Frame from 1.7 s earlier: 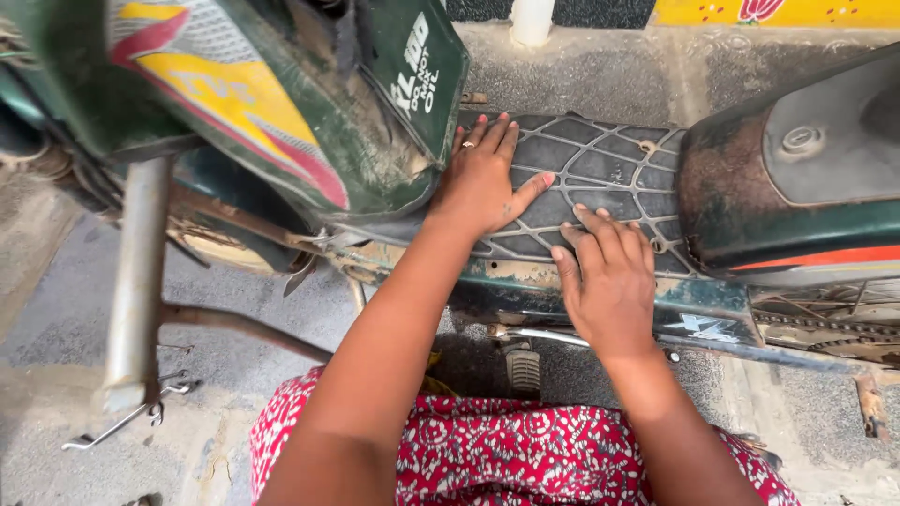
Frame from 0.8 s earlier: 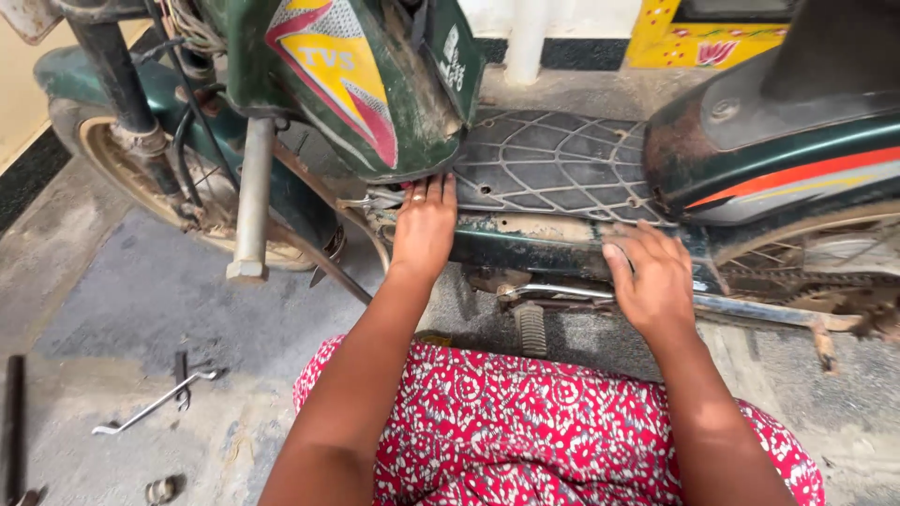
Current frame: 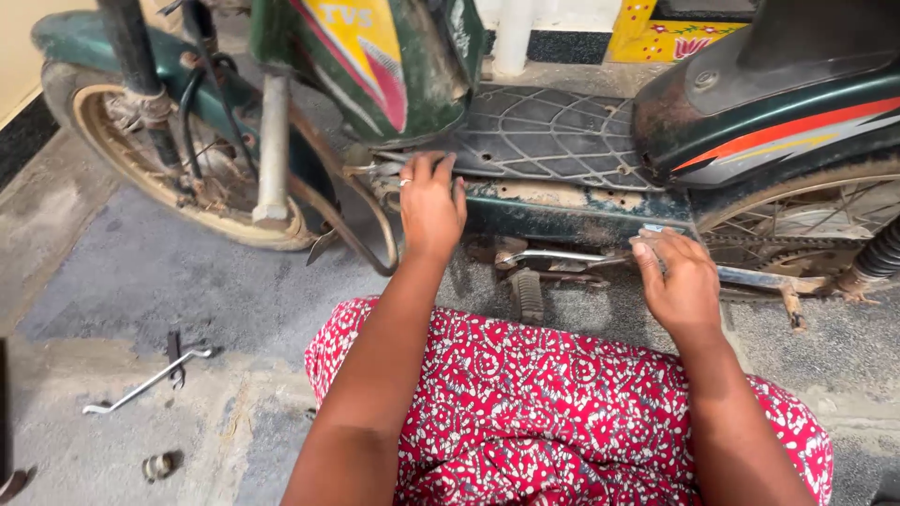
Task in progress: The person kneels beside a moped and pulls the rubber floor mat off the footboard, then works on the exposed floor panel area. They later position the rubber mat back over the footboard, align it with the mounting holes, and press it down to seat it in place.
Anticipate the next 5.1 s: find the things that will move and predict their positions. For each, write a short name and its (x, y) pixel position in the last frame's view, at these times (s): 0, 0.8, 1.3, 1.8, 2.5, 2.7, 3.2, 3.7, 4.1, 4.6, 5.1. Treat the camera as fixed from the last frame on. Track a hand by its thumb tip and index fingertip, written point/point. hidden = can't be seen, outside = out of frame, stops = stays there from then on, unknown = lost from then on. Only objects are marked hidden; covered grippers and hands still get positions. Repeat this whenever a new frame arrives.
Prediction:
black rubber floor mat with web pattern: (541, 136) (539, 109) (541, 118) (540, 121) (548, 105) (558, 100) (544, 129) stops
left hand: (458, 182)/(450, 155) (408, 144)/(373, 136) (383, 137)/(381, 132) (382, 145)/(367, 143) (533, 144)/(534, 137) (554, 118)/(547, 99) (521, 83)/(476, 79) (522, 78)/(481, 81) (521, 72)/(490, 79) (522, 81)/(490, 90) (501, 85)/(490, 87)
right hand: (637, 245)/(637, 237) (561, 182)/(560, 150) (586, 186)/(569, 146) (592, 191)/(573, 150) (606, 187)/(596, 165) (608, 184)/(599, 164) (612, 175)/(606, 156) (613, 171)/(606, 152) (584, 189)/(575, 169) (582, 188)/(576, 161) (629, 203)/(630, 179)

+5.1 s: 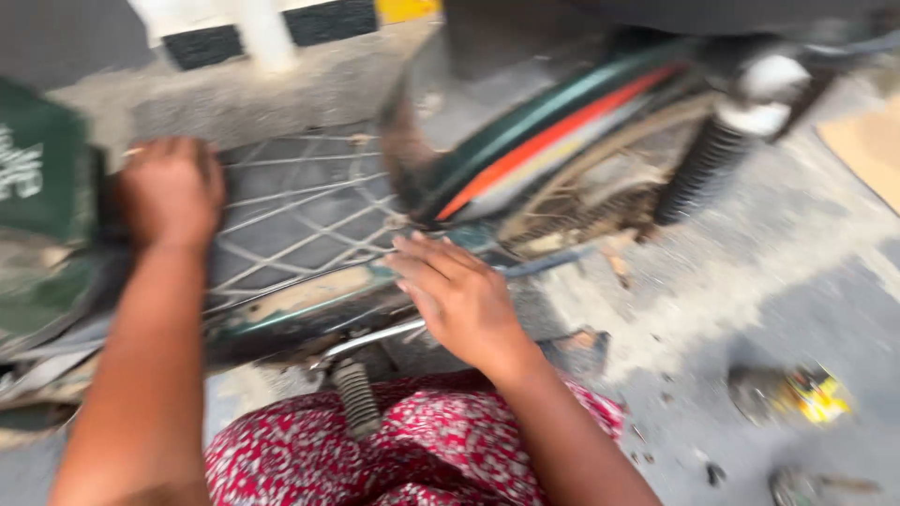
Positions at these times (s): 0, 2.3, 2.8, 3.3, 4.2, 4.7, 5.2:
black rubber floor mat with web pattern: (281, 214) (288, 179) (292, 184) (296, 189) (228, 211) stops
left hand: (207, 160)/(195, 167) (295, 225)/(271, 187) unknown
right hand: (413, 291)/(398, 264) outside (617, 486)/(616, 476) (608, 420)/(614, 392) unknown

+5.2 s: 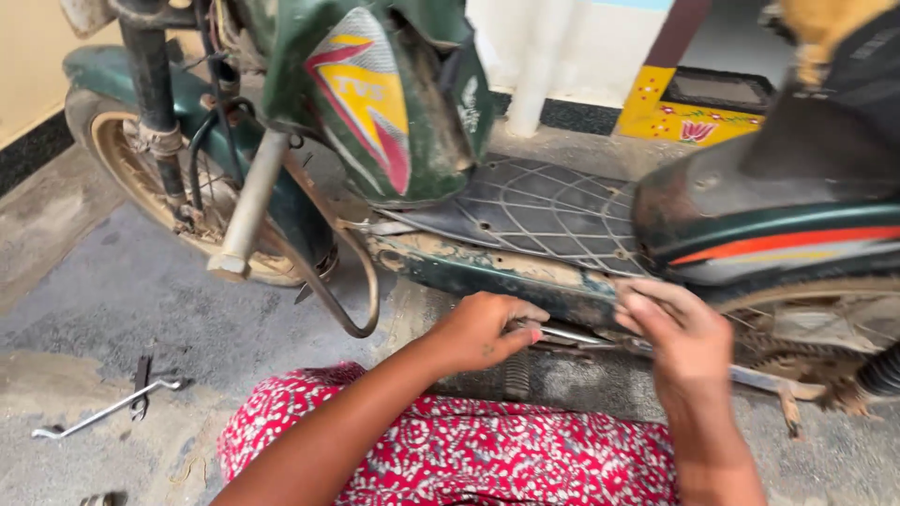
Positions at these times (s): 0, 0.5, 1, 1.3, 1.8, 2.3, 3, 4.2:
small metal bolt: hidden (509, 228) (524, 203) (512, 229) (497, 263) (499, 262) (500, 262) (496, 270)
left hand: (536, 333)/(541, 315) (462, 239)/(474, 247) (462, 233)/(475, 246) (462, 230)/(475, 244) (459, 229)/(474, 240) (460, 230)/(473, 242) (442, 230)/(413, 221) (454, 220)/(439, 225)
right hand: (639, 297)/(637, 279) (529, 230)/(530, 221) (557, 206)/(550, 201) (506, 256)/(501, 261) (505, 247)/(503, 253) (508, 243)/(500, 243) (506, 244)/(500, 244) (495, 249)/(492, 255)

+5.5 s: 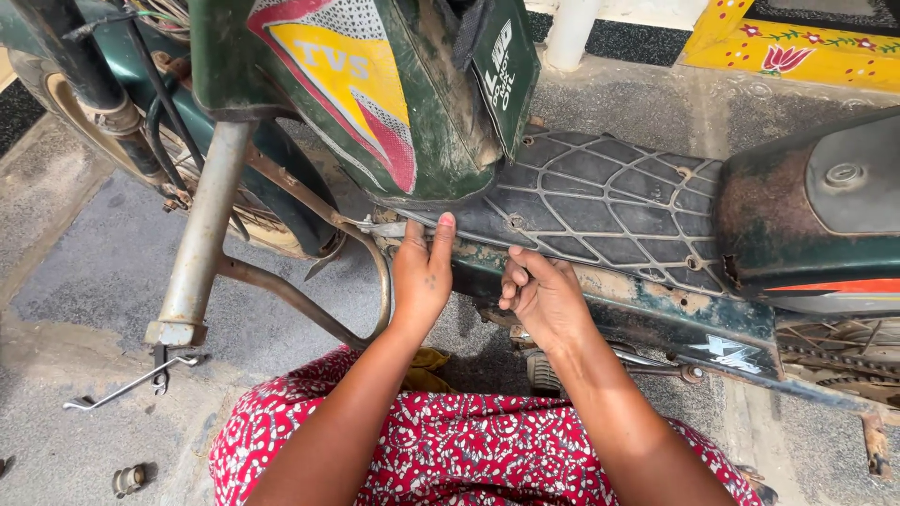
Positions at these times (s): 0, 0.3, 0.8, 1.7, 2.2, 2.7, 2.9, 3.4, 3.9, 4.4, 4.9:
left hand: (448, 217)/(441, 215) (452, 218)/(444, 223) (447, 218)/(438, 223) (453, 244)/(446, 239) (445, 270)/(451, 214) (460, 256)/(457, 219) (473, 257)/(473, 222) (486, 256)/(504, 227) (482, 256)/(502, 227) (465, 252)/(496, 229) (466, 249)/(500, 226)
right hand: (517, 249)/(519, 267) (520, 245)/(524, 264) (522, 247)/(520, 260) (522, 233)/(521, 245) (525, 240)/(527, 258) (516, 254)/(523, 271) (514, 256)/(519, 273) (511, 258)/(519, 275) (512, 260)/(524, 282) stops

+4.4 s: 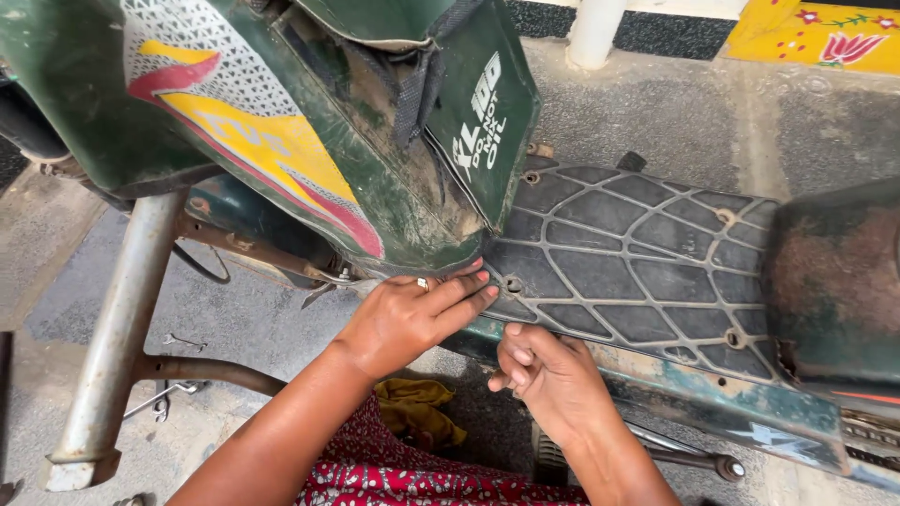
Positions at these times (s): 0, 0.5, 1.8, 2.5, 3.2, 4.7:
left hand: (454, 314)/(488, 289) (455, 310)/(494, 286) (451, 304)/(488, 279) (451, 304)/(485, 282) (439, 300)/(476, 278) (471, 331)/(481, 292)
right hand: (513, 325)/(529, 355) (512, 320)/(523, 349) (503, 323)/(512, 349) (506, 315)/(508, 338) (509, 323)/(524, 357) (519, 320)/(525, 348)

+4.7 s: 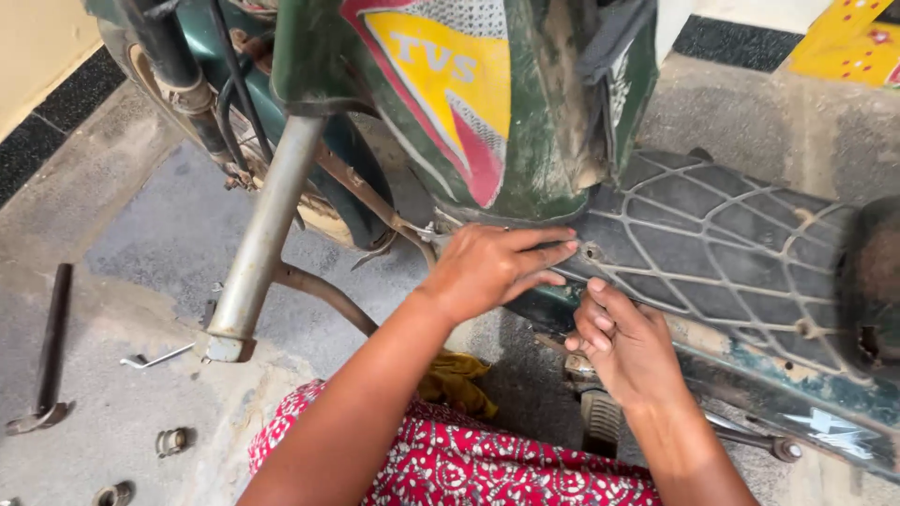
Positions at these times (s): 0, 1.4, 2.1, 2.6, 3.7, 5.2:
black rubber floor mat with web pattern: (692, 246) (701, 232) (705, 228) (695, 228) (690, 226) (685, 233)
left hand: (557, 284)/(572, 247) (566, 275)/(578, 247) (550, 265)/(580, 233) (544, 259)/(574, 231) (541, 260)/(567, 236) (540, 249)/(559, 235)
right hand: (597, 281)/(601, 308) (597, 274)/(602, 305) (597, 275)/(604, 303) (593, 282)/(605, 313) (617, 245)/(619, 229) (587, 231)/(595, 230)

